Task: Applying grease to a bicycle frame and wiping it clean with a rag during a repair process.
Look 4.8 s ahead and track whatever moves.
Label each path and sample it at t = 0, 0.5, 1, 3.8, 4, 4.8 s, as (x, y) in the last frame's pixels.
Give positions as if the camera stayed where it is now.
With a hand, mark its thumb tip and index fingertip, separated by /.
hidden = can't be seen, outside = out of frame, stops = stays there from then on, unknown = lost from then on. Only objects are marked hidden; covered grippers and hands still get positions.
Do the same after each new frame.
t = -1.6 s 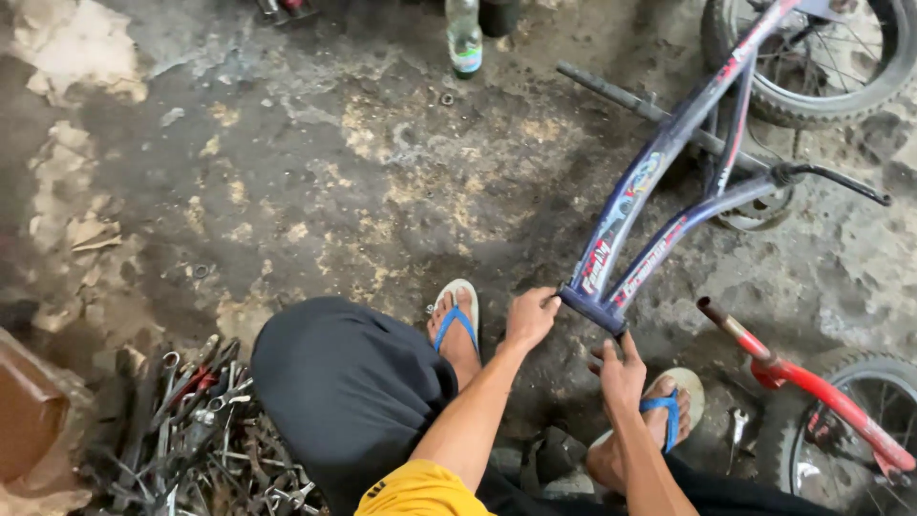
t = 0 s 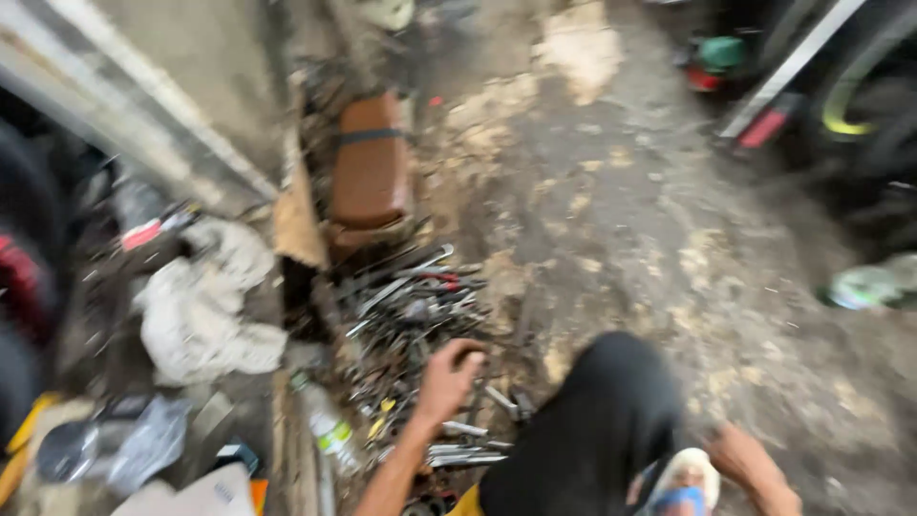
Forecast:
dirty gray-brown rag: hidden hidden hidden hidden outside (730, 135)
red grease jar: (708, 72) (708, 72) (708, 72) (708, 72) (626, 233) (715, 295)
green jar lid: (721, 53) (721, 53) (721, 53) (721, 53) (637, 221) (742, 286)
right hand: (698, 446)/(703, 445) (631, 379)/(621, 369) (703, 254)/(712, 240) (660, 172)/(682, 133) (631, 195)/(659, 157) (733, 270)/(759, 232)

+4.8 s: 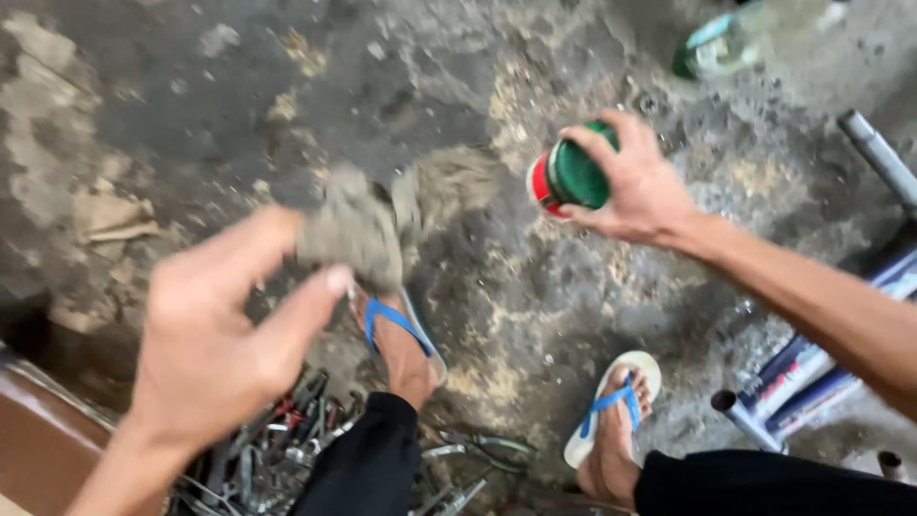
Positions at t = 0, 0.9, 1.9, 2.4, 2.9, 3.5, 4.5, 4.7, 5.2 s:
purple bicycle frame: (860, 322) (860, 322) (860, 322) (860, 322) (860, 322) (860, 322) (860, 322) (860, 322) (902, 312)
dirty gray-brown rag: (387, 215) outside outside (684, 401) (681, 391) (658, 403) outside (737, 460) (778, 458)
red grease jar: (562, 176) (909, 486) (675, 453) (607, 383) stops
green jar lid: (585, 165) outside (666, 453) (622, 412) stops
left hand: (341, 276)/(346, 262) outside outside/(842, 495) (715, 387)/(705, 376) (706, 387)/(711, 384) (720, 403)/(721, 396) outside (801, 503)/(787, 473) (757, 410)/(717, 392)
right hand: (565, 217)/(564, 135) outside (663, 467)/(694, 422) (682, 436)/(677, 422) (747, 440)/(748, 433) (722, 470)/(713, 456) outside/(843, 510) (789, 469)/(784, 463) (799, 459)/(806, 443)

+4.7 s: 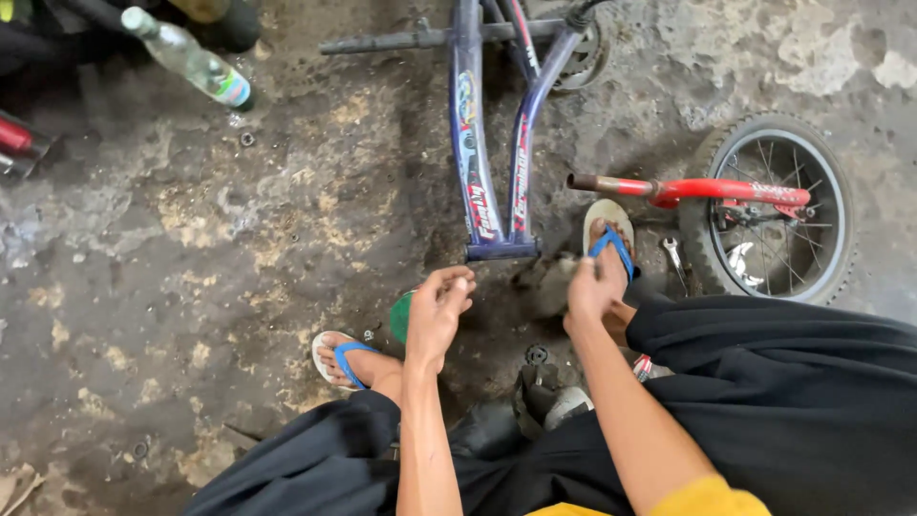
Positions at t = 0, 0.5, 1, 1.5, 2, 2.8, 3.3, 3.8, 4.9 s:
purple bicycle frame: (487, 93) (498, 99) (497, 101) (492, 103) (487, 99) (464, 105) (461, 108) (459, 109) (468, 113)
dirty gray-brown rag: (552, 284) (551, 252) (557, 274) (544, 264) (546, 258) (500, 297) (499, 293) (503, 299) (498, 339)
left hand: (464, 281)/(464, 269) (497, 241)/(494, 252) (486, 244)/(480, 255) (486, 246)/(479, 257) (485, 243)/(479, 252) (491, 277)/(483, 266) (491, 285)/(494, 275) (491, 286)/(492, 274) (480, 324)/(486, 321)
right hand: (580, 255)/(586, 254) (554, 245)/(552, 230) (568, 256)/(560, 259) (540, 266)/(535, 256) (537, 262)/(535, 247) (444, 269)/(447, 261) (456, 270)/(460, 261) (445, 269)/(458, 260) (519, 92)/(504, 72)

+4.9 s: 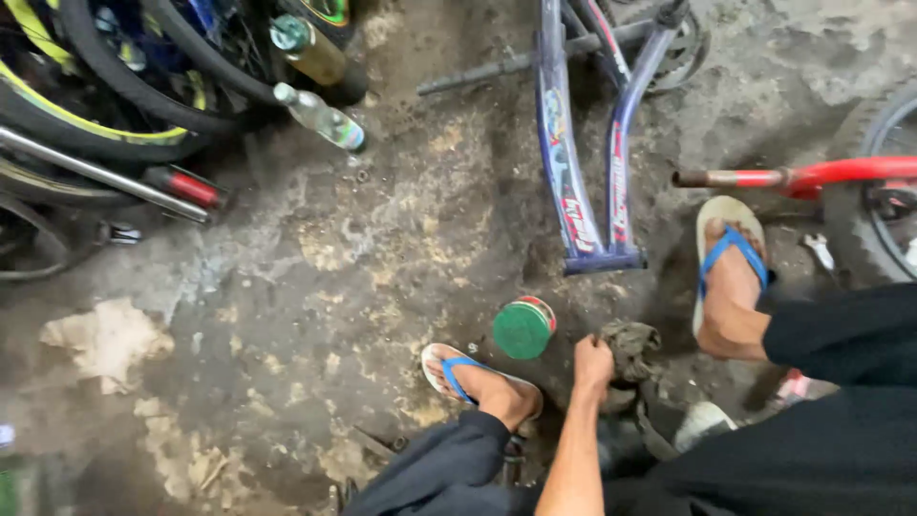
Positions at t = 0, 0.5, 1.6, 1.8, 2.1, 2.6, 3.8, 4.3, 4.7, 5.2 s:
dirty gray-brown rag: (630, 355) (630, 345) hidden hidden (696, 346) stops
red grease jar: (530, 320) (530, 320) (566, 339) (568, 338) (566, 330) (575, 340) (581, 332) (566, 330) (583, 338) (578, 348)
green jar lid: (521, 331) (521, 331) (631, 325) (647, 345) stops
left hand: (606, 340)/(612, 337) (615, 331)/(625, 326) (529, 350)/(571, 352) (531, 346)/(570, 350) (526, 335)/(559, 339) (527, 329)/(565, 333) (539, 332)/(563, 336) (520, 338)/(557, 338) (539, 346)/(543, 344) (563, 262)/(558, 270)
right hand: (655, 82)/(636, 64) (620, 338)/(622, 327) (590, 352)/(620, 295) (579, 357)/(578, 317) (566, 385)/(569, 328) (573, 385)/(572, 333) (569, 377)/(569, 347) (561, 386)/(570, 335) (571, 379)/(581, 334) (613, 354)/(606, 332)

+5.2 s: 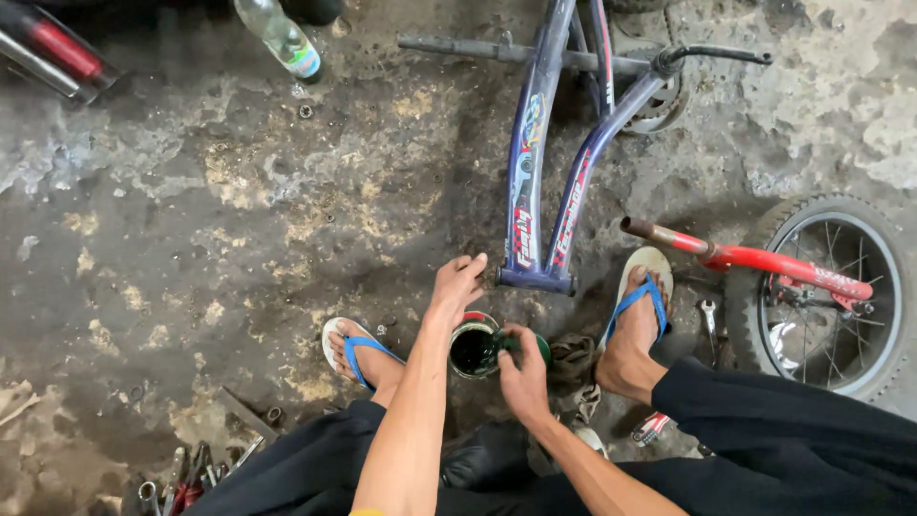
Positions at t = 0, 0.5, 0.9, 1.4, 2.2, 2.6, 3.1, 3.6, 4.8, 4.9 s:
purple bicycle frame: (555, 115) (552, 114) (539, 85) (542, 41) (537, 45) stops
left hand: (482, 256)/(475, 262) (511, 261)/(511, 271) (470, 221)/(467, 234) (452, 171)/(464, 200) (432, 166)/(443, 199) (433, 170)/(445, 202) (436, 172)/(449, 202) (434, 176)/(446, 208) (437, 175)/(455, 207) (437, 177)/(456, 208)
right hand: (505, 356)/(504, 334) (527, 359)/(526, 340) (505, 367)/(488, 349) (506, 359)/(485, 344) (563, 266)/(560, 229) (574, 275)/(563, 243) (553, 273)/(550, 231) (575, 274)/(558, 241) (543, 275)/(553, 223) (538, 274)/(554, 221)

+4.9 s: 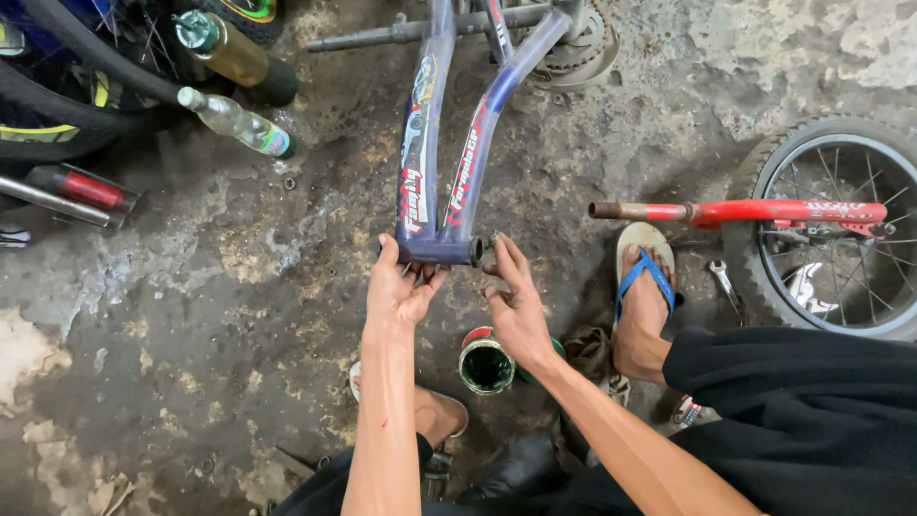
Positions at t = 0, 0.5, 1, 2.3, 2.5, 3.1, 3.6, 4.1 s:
purple bicycle frame: (449, 83) (447, 87) (448, 85) (448, 97) (449, 98) (444, 100) (448, 102) (445, 108)
left hand: (382, 227)/(411, 248) (381, 232)/(410, 252) (381, 234)/(410, 254) (385, 244)/(412, 262) (386, 242)/(412, 261) (394, 247)/(417, 263) stops
right hand: (494, 293)/(495, 240) (507, 297)/(483, 238) (517, 308)/(479, 253) (531, 306)/(489, 268) (522, 304)/(489, 262) (516, 297)/(484, 285) (528, 313)/(487, 263) (500, 328)/(477, 278)

